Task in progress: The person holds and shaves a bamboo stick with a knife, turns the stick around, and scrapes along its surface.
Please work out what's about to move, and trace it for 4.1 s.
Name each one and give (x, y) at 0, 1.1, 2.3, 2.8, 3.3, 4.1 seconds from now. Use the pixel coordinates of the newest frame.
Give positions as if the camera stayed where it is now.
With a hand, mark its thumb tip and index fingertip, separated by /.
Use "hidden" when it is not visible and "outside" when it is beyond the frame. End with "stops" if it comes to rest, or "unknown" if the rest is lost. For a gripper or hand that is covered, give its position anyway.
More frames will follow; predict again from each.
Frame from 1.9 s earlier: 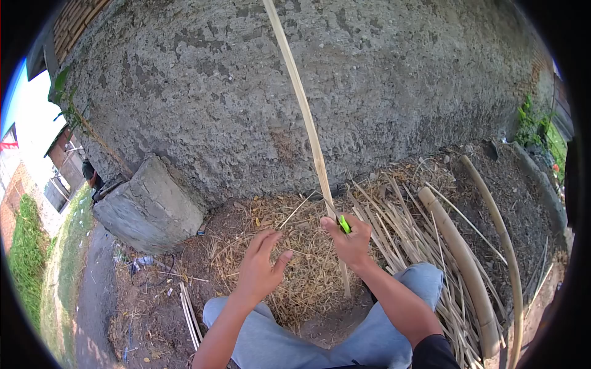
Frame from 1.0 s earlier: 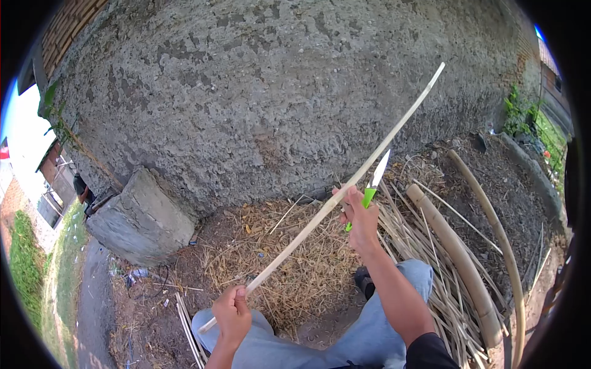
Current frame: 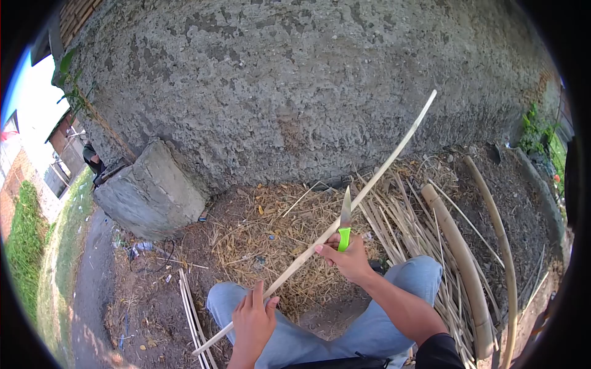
long thin bamboo strip: (332, 228) (291, 219) hidden (314, 230) (305, 210) (287, 218)
knife with green handle: (345, 227) (293, 274) hidden (311, 262) (302, 275) (294, 256)
left hand: (277, 300)/(264, 290) (267, 318)/(275, 329) unknown
right hand: (318, 246)/(319, 248) (298, 275)/(304, 267) unknown

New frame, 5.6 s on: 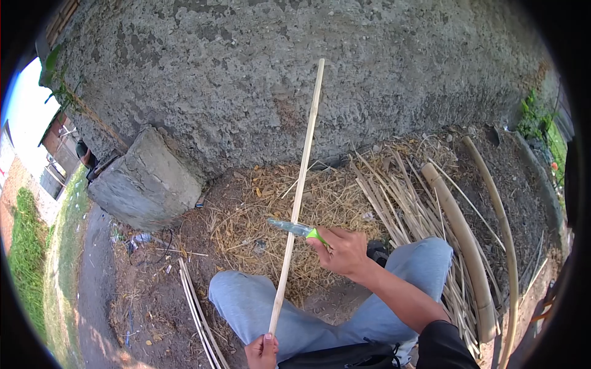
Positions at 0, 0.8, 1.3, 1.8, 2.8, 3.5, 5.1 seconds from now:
long thin bamboo strip: (296, 208) (296, 210) (313, 220) (311, 215) (305, 203) (315, 202) (317, 226)
knife with green handle: (308, 232) (299, 260) (344, 187) (330, 215) (299, 273) (322, 244) (347, 189)
left hand: (268, 335)/(275, 347) (264, 342)/(270, 351) (268, 349)/(274, 359) unknown
right hand: (311, 243)/(318, 234) (306, 255)/(312, 246) (343, 194)/(348, 194) unknown

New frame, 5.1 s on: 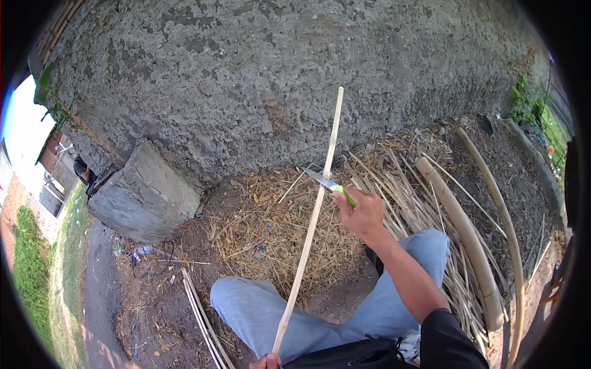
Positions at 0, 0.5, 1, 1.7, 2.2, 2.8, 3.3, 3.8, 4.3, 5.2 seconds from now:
long thin bamboo strip: (312, 226) (314, 237) (316, 246) (275, 239) (316, 237) (343, 196) (364, 167) (363, 177) (355, 188) (453, 95)
knife with green handle: (338, 188) (361, 176) (382, 165) (336, 204) (344, 203) (401, 168) (412, 154) (417, 161) (427, 164) (433, 139)

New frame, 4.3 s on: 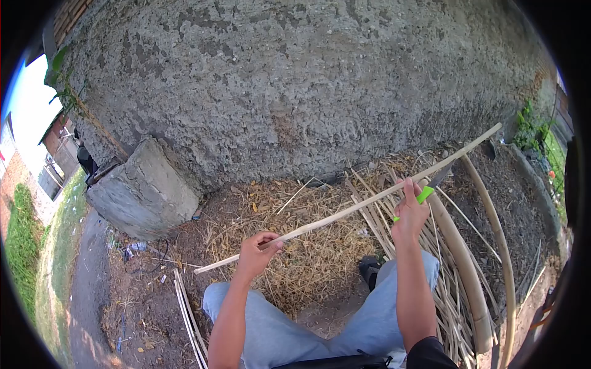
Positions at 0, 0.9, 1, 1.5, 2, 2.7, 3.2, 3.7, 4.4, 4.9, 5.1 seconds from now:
long thin bamboo strip: (356, 208) (460, 123) (468, 128) (303, 211) (323, 222) (314, 209) (310, 210) (311, 221) (294, 232) (287, 230) (293, 219)
knife with green handle: (428, 188) (437, 165) (433, 172) (307, 232) (304, 259) (293, 257) (294, 260) (312, 229) (370, 200) (282, 282) (293, 264)
left hand: (280, 245)/(278, 236) (240, 247)/(243, 251) (218, 256)/(224, 263) (208, 340)/(194, 324) (262, 273)/(256, 279) (263, 290)/(261, 301) (268, 298)/(272, 311) (269, 309)/(273, 323) (244, 336)/(244, 347) (257, 315)/(261, 328) (260, 315)/(264, 325)
right hand: (411, 180)/(406, 180) (418, 150)/(421, 134) (417, 150)/(421, 133) (324, 223)/(310, 205) (315, 244)/(303, 237) (302, 265)/(302, 253) (303, 265)/(306, 256) (317, 240)/(322, 232) (373, 200)/(361, 203) (290, 289)/(294, 279) (299, 274)/(303, 265)

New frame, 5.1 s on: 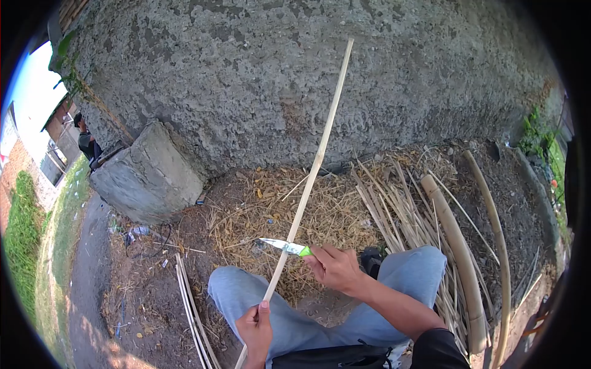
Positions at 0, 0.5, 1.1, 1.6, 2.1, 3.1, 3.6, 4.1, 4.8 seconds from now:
long thin bamboo strip: (302, 205) (305, 220) (302, 227) (304, 216) (307, 225) (318, 230) (313, 235) (299, 205) (299, 202)
knife with green handle: (301, 250) (328, 209) (363, 194) (302, 267) (326, 224) (353, 204) (386, 186) (334, 222) (294, 267)
left hand: (265, 301)/(268, 311) (258, 323)/(259, 333) (255, 328)/(255, 336) (265, 316)/(272, 328) (262, 324)/(263, 331) (259, 342)/(257, 351) (260, 340)/(259, 348) (268, 324)/(273, 329) (267, 314)/(271, 315)
right hand: (306, 261)/(311, 252) (330, 217)/(336, 214) (368, 199)/(358, 207) (309, 275)/(312, 266) (327, 233)/(334, 231) (331, 219)/(335, 215) (369, 193)/(366, 200) (330, 233)/(337, 219) (300, 274)/(303, 263)

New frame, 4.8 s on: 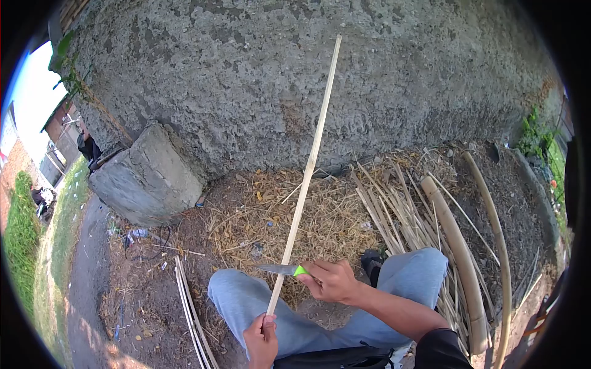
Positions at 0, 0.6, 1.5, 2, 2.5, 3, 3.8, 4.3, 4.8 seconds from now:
long thin bamboo strip: (300, 205) (298, 218) (296, 230) (298, 233) (308, 230) (301, 235) (297, 233) (293, 231) (291, 232)
knife with green handle: (295, 270) (311, 230) (314, 220) (315, 220) (326, 218) (320, 217) (310, 230) (317, 216) (316, 217)
left hand: (268, 317)/(272, 318) (265, 324)/(266, 324) (261, 341)/(264, 346) (263, 340)/(265, 346) (265, 342)/(266, 348) (266, 346)/(267, 347) (259, 349)/(263, 353) (259, 344)/(263, 351) (263, 349)/(267, 355)
right hand: (302, 277)/(304, 266) (313, 237)/(320, 232) (316, 225)/(322, 224) (316, 226)/(322, 224) (328, 224)/(334, 220) (322, 222)/(329, 220) (312, 238)/(318, 231) (319, 223)/(326, 219) (318, 224)/(325, 219)

